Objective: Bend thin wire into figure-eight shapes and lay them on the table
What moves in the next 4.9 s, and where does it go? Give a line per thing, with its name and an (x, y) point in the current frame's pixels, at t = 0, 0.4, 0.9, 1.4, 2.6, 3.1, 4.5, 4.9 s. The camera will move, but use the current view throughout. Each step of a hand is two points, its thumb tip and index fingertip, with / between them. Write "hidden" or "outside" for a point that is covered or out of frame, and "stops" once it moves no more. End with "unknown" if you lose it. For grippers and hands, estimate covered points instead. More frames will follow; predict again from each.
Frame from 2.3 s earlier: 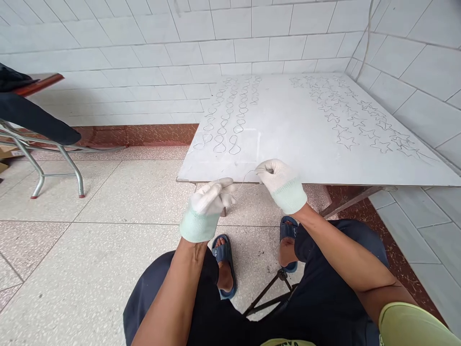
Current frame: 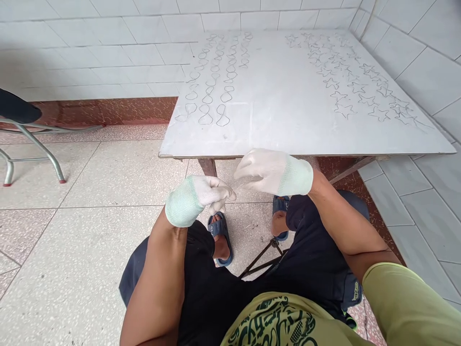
thin metal wire: (235, 186) (237, 191) (241, 191) (237, 183) (235, 176) (236, 175) (231, 169) (231, 171)
left hand: (227, 193)/(229, 199) (229, 194)/(230, 202) (235, 191)/(236, 198) (232, 185)/(235, 191) (224, 168)/(231, 180) (228, 170)/(232, 180) (223, 169)/(227, 176) (222, 170)/(226, 186)
right hand: (241, 184)/(242, 194) (240, 185)/(239, 197) (244, 187)/(244, 201) (245, 182)/(241, 182) (236, 176)/(239, 181) (239, 175)/(243, 181) (232, 171)/(238, 178) (230, 170)/(237, 177)

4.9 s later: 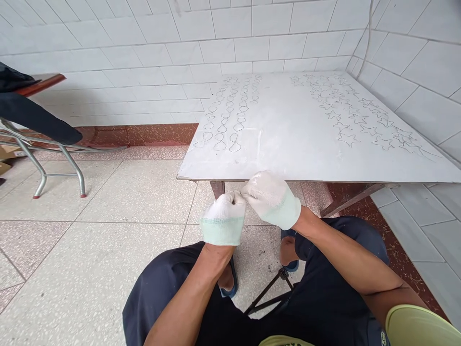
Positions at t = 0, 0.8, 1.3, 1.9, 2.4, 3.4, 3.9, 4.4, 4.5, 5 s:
thin metal wire: (242, 194) (243, 196) (245, 196) (249, 195) (250, 200) (252, 182) (253, 178) (244, 194) stops
left hand: (234, 193)/(237, 208) (237, 198)/(239, 213) (239, 196)/(240, 211) (241, 195)/(237, 213) (244, 198)/(238, 215) (239, 191)/(237, 201) (237, 190)/(236, 204) (236, 189)/(237, 201) (235, 189)/(237, 200) (232, 189)/(238, 200)
right hand: (241, 194)/(247, 199) (246, 197)/(249, 201) (249, 196)/(250, 198) (251, 194)/(255, 203) unknown

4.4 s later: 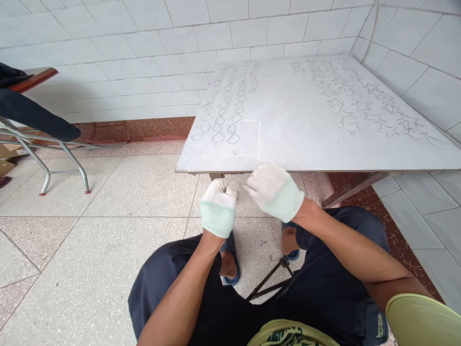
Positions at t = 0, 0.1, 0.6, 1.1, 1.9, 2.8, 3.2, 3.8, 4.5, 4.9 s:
thin metal wire: (243, 185) (242, 185) (240, 186) (238, 185) (237, 182) (239, 181) (241, 176) (234, 180) (237, 185) (247, 198)
left hand: (234, 180)/(235, 192) (233, 180)/(235, 191) (230, 180)/(236, 191) (231, 180)/(238, 195) (229, 178)/(232, 188) (226, 176)/(234, 186) (233, 175)/(241, 186) (226, 172)/(233, 191) (233, 182)/(235, 180) (237, 188)/(242, 188)
right hand: (244, 187)/(253, 191) (244, 185)/(252, 190) (239, 187)/(244, 194) (240, 183)/(245, 193) (237, 184)/(238, 187) (242, 182)/(242, 186) (248, 182)/(247, 181) (244, 188)/(242, 187) (238, 185)/(233, 191) (239, 180)/(235, 182)

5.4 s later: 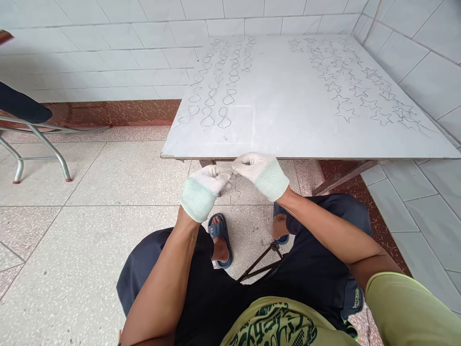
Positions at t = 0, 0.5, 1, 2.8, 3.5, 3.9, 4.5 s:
thin metal wire: (235, 185) (235, 175) (237, 176) (234, 173) (233, 170) (238, 172) (231, 175)
left hand: (231, 175)/(233, 177) (244, 172)/(241, 173) (238, 179)/(235, 185) unknown

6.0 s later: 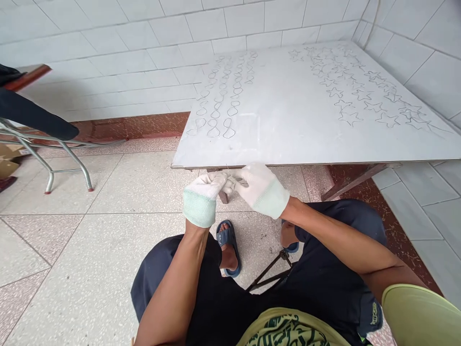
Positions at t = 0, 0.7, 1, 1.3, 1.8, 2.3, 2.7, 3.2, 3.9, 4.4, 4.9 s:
thin metal wire: (231, 177) (236, 179) (236, 181) (233, 176) (232, 178) (232, 179) (230, 182) (233, 196) (235, 189) stops
left hand: (224, 175)/(227, 188) (230, 177)/(232, 188) (231, 178)/(232, 190) (226, 175)/(228, 184) (226, 176)/(228, 185) (223, 174)/(224, 183) (227, 177)/(226, 188) (240, 189)/(229, 199) (235, 184)/(231, 190) (235, 189)/(228, 195) (236, 191)/(234, 196)
right hand: (231, 182)/(233, 189) (238, 180)/(240, 189) (238, 179)/(241, 188) (237, 174)/(233, 178) (235, 178)/(233, 182) (234, 180)/(236, 185) (237, 185)/(234, 189) (238, 198)/(240, 202) (237, 189)/(241, 196) (237, 194)/(244, 192) (241, 186)/(235, 185)

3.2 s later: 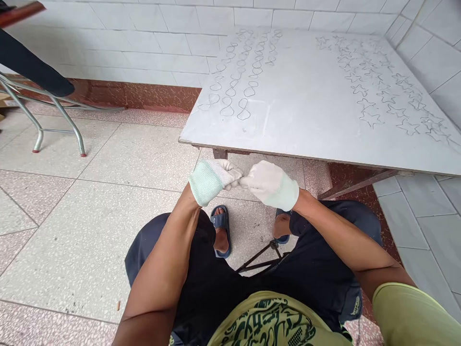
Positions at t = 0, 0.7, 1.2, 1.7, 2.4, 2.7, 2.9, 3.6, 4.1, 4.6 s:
thin metal wire: (241, 180) (243, 172) (243, 175) (245, 173) (247, 171) (248, 167) (247, 167) (241, 157) (245, 152) (247, 149)
left hand: (251, 172)/(238, 181) (246, 167)/(240, 173) (244, 172)/(235, 178) (245, 175)/(241, 179) (243, 169)/(238, 176) (243, 166)/(240, 174) (243, 165)/(239, 175) (232, 153)/(232, 163) (230, 153)/(226, 165) (230, 156)/(227, 165)
right hand: (245, 183)/(245, 187) (245, 173)/(247, 181) (244, 179)/(250, 178) (250, 170)/(244, 169) (250, 167)/(254, 173) (249, 166)/(254, 173) (248, 167)/(255, 174) (254, 155)/(248, 157) (262, 149)/(260, 172) (264, 155)/(274, 171)

